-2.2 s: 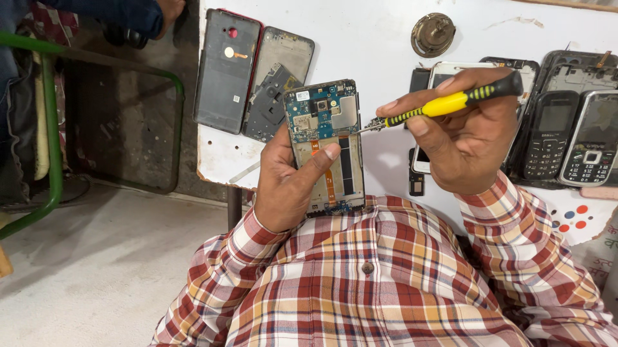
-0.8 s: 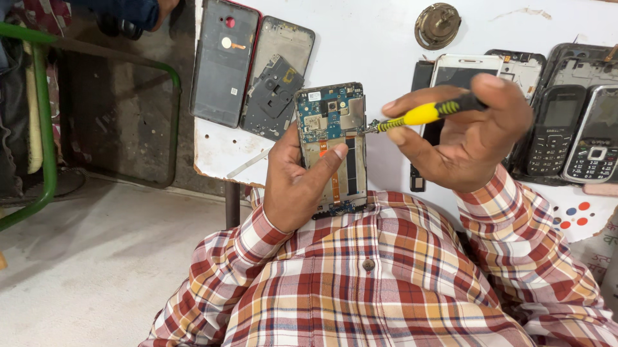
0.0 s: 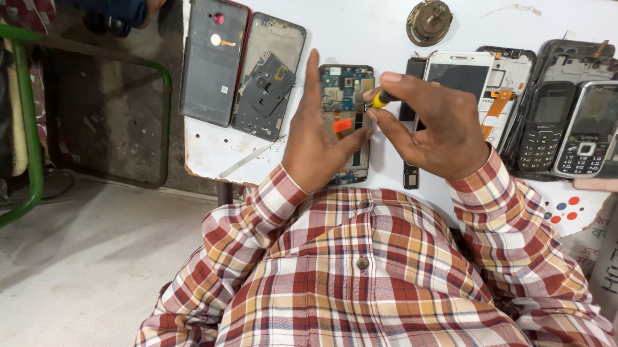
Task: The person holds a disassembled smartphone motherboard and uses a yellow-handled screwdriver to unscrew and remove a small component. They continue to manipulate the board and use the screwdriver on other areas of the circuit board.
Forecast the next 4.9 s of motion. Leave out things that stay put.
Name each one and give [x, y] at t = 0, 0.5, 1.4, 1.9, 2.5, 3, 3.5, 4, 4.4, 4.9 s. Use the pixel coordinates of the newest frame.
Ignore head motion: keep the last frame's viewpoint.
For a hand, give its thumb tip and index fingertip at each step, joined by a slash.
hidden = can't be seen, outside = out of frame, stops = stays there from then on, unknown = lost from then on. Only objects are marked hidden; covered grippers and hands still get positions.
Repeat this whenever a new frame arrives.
opened smartphone with blue circuit board: [345, 125] [349, 116] [355, 127] [351, 121] [347, 124] [340, 123] [344, 126] [336, 122] [344, 122] [360, 122]
yellow and black screwdriver: [380, 99] [386, 95] [395, 102] hidden hidden [371, 119] [392, 112] [381, 116] [378, 116] hidden
left hand: [368, 132]/[310, 53] [351, 181]/[334, 100] [371, 158]/[358, 106] [372, 142]/[367, 95] [372, 133]/[378, 106] [373, 130]/[370, 102] [369, 129]/[356, 97] [379, 131]/[382, 104] [385, 126]/[383, 102] [383, 119]/[384, 98]
right hand: [371, 114]/[389, 71] [377, 114]/[391, 71] [383, 118]/[406, 81] [378, 122]/[374, 112] [354, 155]/[373, 119] [373, 134]/[374, 116] [411, 99]/[369, 101] [386, 111]/[364, 52] [383, 117]/[367, 35] [386, 112]/[374, 38]

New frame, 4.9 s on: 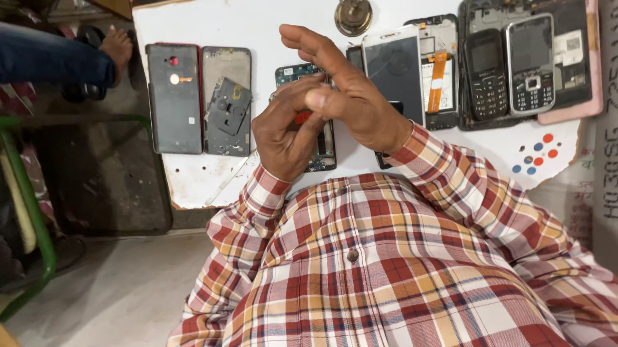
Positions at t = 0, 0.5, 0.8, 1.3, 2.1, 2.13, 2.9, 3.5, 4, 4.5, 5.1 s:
opened smartphone with blue circuit board: [305, 118] [317, 111] [317, 112] [315, 117] [297, 124] [296, 126] [298, 129] [290, 162] [306, 128] [295, 121] [300, 106]
yellow and black screwdriver: hidden hidden hidden hidden hidden hidden [323, 94] [299, 88] outside [47, 194] [337, 160]
left hand: [327, 109]/[321, 90] [323, 105]/[324, 85] [320, 103]/[315, 86] [329, 101]/[323, 88] [330, 114]/[329, 90] [330, 115]/[330, 90] [337, 106]/[331, 88] [311, 101]/[298, 86] outside [62, 200]/[61, 180] [339, 178]/[326, 151]
right hand: [318, 102]/[293, 40] [314, 105]/[307, 21] [305, 107]/[302, 15] [318, 97]/[310, 5] [307, 105]/[289, 16] [306, 104]/[289, 15] [323, 86]/outside [304, 139]/[308, 77] [322, 161]/[325, 134] [305, 146]/[312, 118] [338, 172]/[330, 127]

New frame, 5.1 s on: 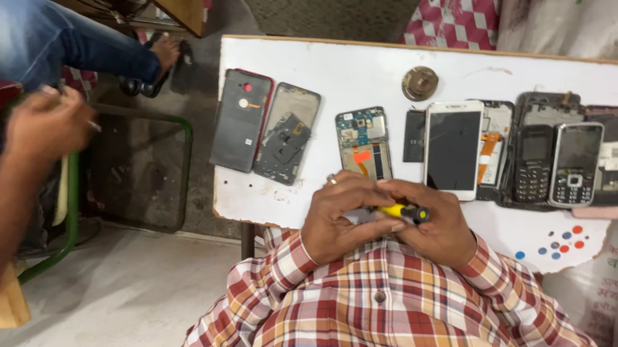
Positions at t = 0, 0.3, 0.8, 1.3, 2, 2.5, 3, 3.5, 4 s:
opened smartphone with blue circuit board: [365, 154] [366, 157] [376, 164] [376, 160] [381, 158] [377, 157] [378, 156] [367, 161] [356, 165]
yellow and black screwdriver: [391, 209] [469, 157] [446, 133] [446, 135] [451, 134] [433, 136] [432, 137] [430, 138] [403, 149]
dark phone back cover with camera hole: [241, 120] [241, 120] [241, 120] [241, 120] [257, 117] [255, 125] stops
left hand: [393, 226]/[386, 199] [394, 201]/[380, 148] [396, 220]/[382, 141] [398, 218]/[389, 148] [290, 134]/[247, 103] [390, 211]/[368, 144] [392, 212]/[368, 142] unknown
right hand: [386, 220]/[389, 179] [448, 167]/[524, 119] [433, 143]/[480, 101] [435, 142]/[482, 107] [440, 140]/[488, 106] [422, 144]/[460, 110] [419, 144]/[456, 109] [418, 145]/[454, 113] [408, 155]/[420, 130]

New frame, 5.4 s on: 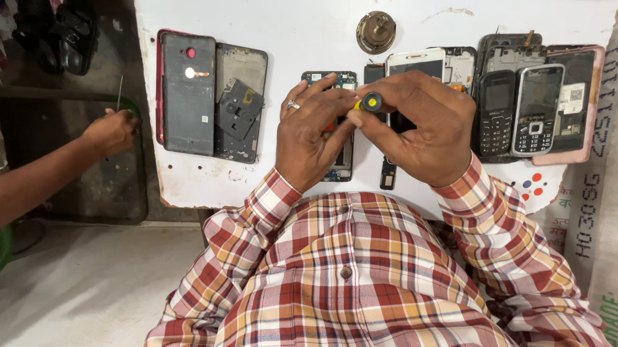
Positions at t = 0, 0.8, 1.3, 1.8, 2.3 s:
yellow and black screwdriver: [362, 104] [372, 97] [373, 96] [374, 97] [355, 106]
left hand: [359, 120]/[356, 104] [356, 199]/[315, 103] [359, 191]/[316, 101] stops
right hand: [352, 115]/[364, 94] [361, 102]/[396, 80] [363, 103]/[390, 74] [357, 104]/[389, 80] [351, 114]/[365, 93]

